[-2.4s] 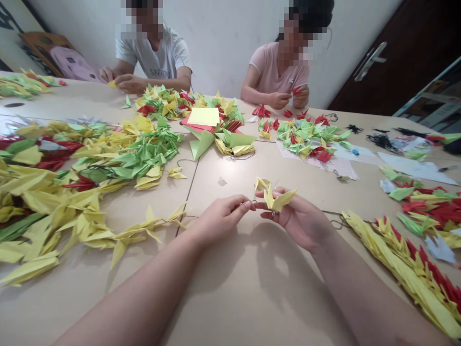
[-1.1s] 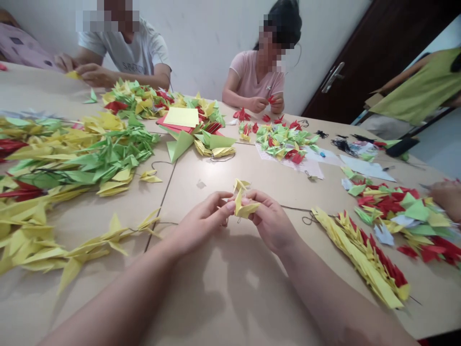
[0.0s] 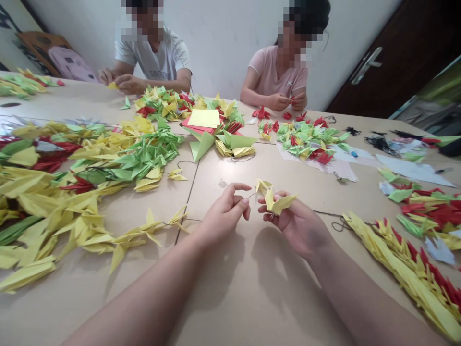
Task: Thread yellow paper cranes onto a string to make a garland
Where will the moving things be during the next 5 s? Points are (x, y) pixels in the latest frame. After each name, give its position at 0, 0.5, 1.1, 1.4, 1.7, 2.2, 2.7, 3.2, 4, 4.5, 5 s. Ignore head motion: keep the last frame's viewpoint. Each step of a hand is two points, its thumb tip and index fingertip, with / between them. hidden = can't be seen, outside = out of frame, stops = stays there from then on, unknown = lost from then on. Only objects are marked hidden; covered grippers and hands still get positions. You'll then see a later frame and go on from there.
yellow paper crane: (278, 203) (276, 205) (278, 200) (275, 201) (275, 202) (270, 202) (268, 203) (267, 202) (267, 201) (280, 196) (281, 200)
left hand: (249, 199)/(252, 191) (254, 206)/(255, 204) (260, 212)/(255, 218) (262, 218)/(262, 223) (261, 216)/(261, 220) (262, 217)/(263, 221) (265, 221)/(262, 221) (258, 215)/(253, 221) (247, 197)/(246, 207) (247, 201)/(246, 213) (244, 204)/(242, 213)
right hand: (274, 194)/(274, 197) (273, 196)/(272, 200) (274, 194)/(267, 191) (273, 196)/(268, 194) (271, 197)/(267, 196) (268, 199)/(264, 199) (266, 200)/(266, 202) (265, 199)/(265, 203) (267, 198)/(263, 196) (280, 191)/(278, 192) (278, 193)/(279, 195)

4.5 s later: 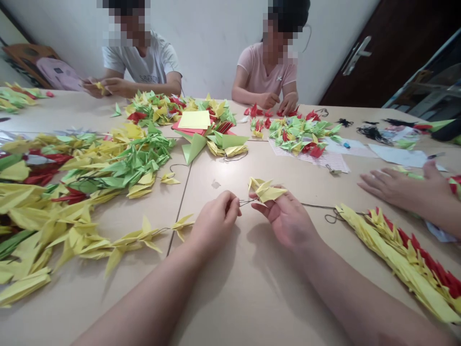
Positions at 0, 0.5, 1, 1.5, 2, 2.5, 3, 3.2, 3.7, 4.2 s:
yellow paper crane: (269, 193) (269, 198) (270, 195) (278, 191) (269, 200) (252, 206) (258, 211) (255, 212) (253, 210) (252, 209)
string garland of yellow cranes: (130, 241) (127, 243) (122, 243) (113, 236) (121, 237) (119, 239) (123, 238) stops
left hand: (238, 201)/(238, 213) (236, 204)/(235, 212) (211, 187)/(220, 179) (227, 216)/(225, 203) (251, 222)/(246, 206) (251, 220)/(248, 198) (253, 215)/(253, 216) (253, 215)/(251, 217) (250, 212)/(247, 215) (250, 211)/(247, 214)
right hand: (268, 189)/(267, 190) (265, 190)/(268, 192) (267, 188)/(268, 191) (278, 186)/(274, 187) (270, 191)/(271, 196) (256, 202)/(258, 210) (256, 205)/(254, 214) (256, 207)/(251, 215) (253, 207)/(248, 212) (253, 203)/(252, 210)

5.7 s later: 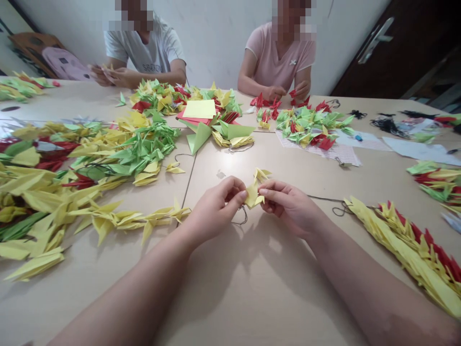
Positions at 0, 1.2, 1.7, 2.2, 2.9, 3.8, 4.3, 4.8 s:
yellow paper crane: (253, 195) (262, 187) (261, 188) (255, 184) (253, 187) (260, 199) (262, 197) (252, 192)
left hand: (247, 193)/(245, 197) (248, 194)/(247, 193) (247, 193)/(244, 200) (244, 190)/(242, 198) (244, 193)/(243, 201) (244, 197)/(245, 202) (249, 201)/(247, 205) (251, 202)/(249, 189)
right hand: (259, 192)/(259, 192) (261, 189)/(261, 192) (261, 190)/(260, 192) (269, 183)/(271, 174) (255, 193)/(254, 189) (257, 190)/(257, 193) (257, 193)/(257, 196) (261, 187)/(260, 186)

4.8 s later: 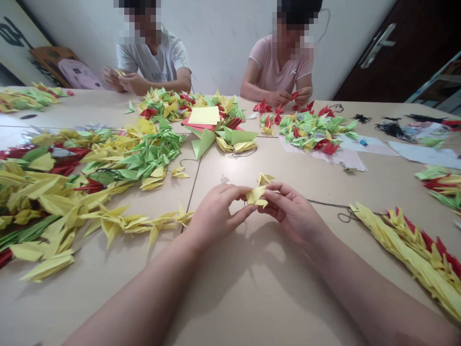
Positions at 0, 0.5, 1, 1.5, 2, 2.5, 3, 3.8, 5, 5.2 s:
yellow paper crane: (256, 197) (249, 196) (246, 195) (249, 198) (250, 200) (253, 198) (253, 196) (251, 197) (239, 203) (238, 205)
left hand: (255, 208)/(253, 194) (255, 203)/(247, 198) (244, 197)/(239, 206) (242, 193)/(239, 207) (240, 194)/(240, 205) (253, 208)/(252, 192) (250, 203)/(250, 189) (249, 203)/(250, 190) (240, 208)/(243, 197) (240, 209)/(241, 201)
right hand: (265, 192)/(264, 191) (260, 195)/(259, 199) (262, 190)/(260, 199) (265, 190)/(260, 198) (263, 197)/(257, 202) (266, 191)/(263, 193) (268, 189)/(263, 186) (273, 184)/(268, 182) (294, 171)/(295, 172) (296, 171)/(296, 171)

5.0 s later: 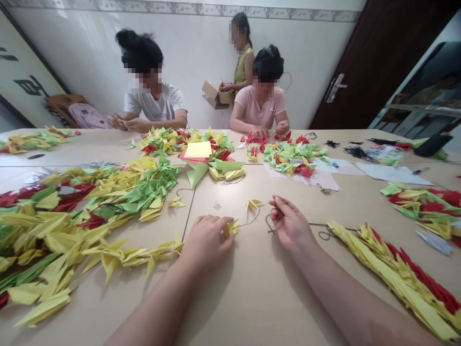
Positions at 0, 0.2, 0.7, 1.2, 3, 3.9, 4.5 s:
yellow paper crane: (231, 229) (230, 231) (232, 234) (235, 238) (247, 220) (264, 227) (259, 226)
string garland of yellow cranes: (135, 257) (135, 256) (136, 256) (138, 256) (157, 250) (179, 245) (180, 240)
left hand: (232, 233)/(235, 222) (232, 234)/(233, 227) (233, 240)/(228, 235) (228, 244)/(235, 236) (73, 271)/(77, 262) (136, 245)/(140, 239) (129, 245)/(124, 244)
right hand: (273, 198)/(276, 198) (275, 198)/(276, 197) (251, 215)/(252, 211) (255, 216)/(254, 215) (264, 210)/(261, 207) (286, 209)/(284, 207) (282, 215)/(278, 213)

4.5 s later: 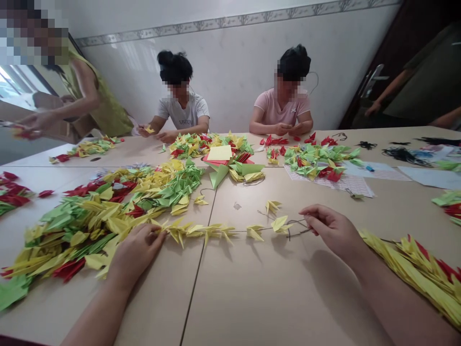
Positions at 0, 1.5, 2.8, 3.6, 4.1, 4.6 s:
yellow paper crane: (279, 225) (280, 231) (280, 231) (254, 230) (239, 222) (239, 222)
string garland of yellow cranes: (205, 232) (208, 230) (201, 228) (196, 225) (204, 227) (199, 228)
left hand: (165, 232)/(160, 230) (183, 247)/(189, 223) (268, 260)/(262, 223) (251, 236)/(248, 233) (292, 255)/(283, 219) (269, 233)/(270, 237)
right hand: (304, 217)/(300, 215) (300, 220)/(295, 219) (300, 221)/(294, 221) (292, 228)/(285, 227) (287, 238)/(275, 236) (292, 226)/(286, 223)

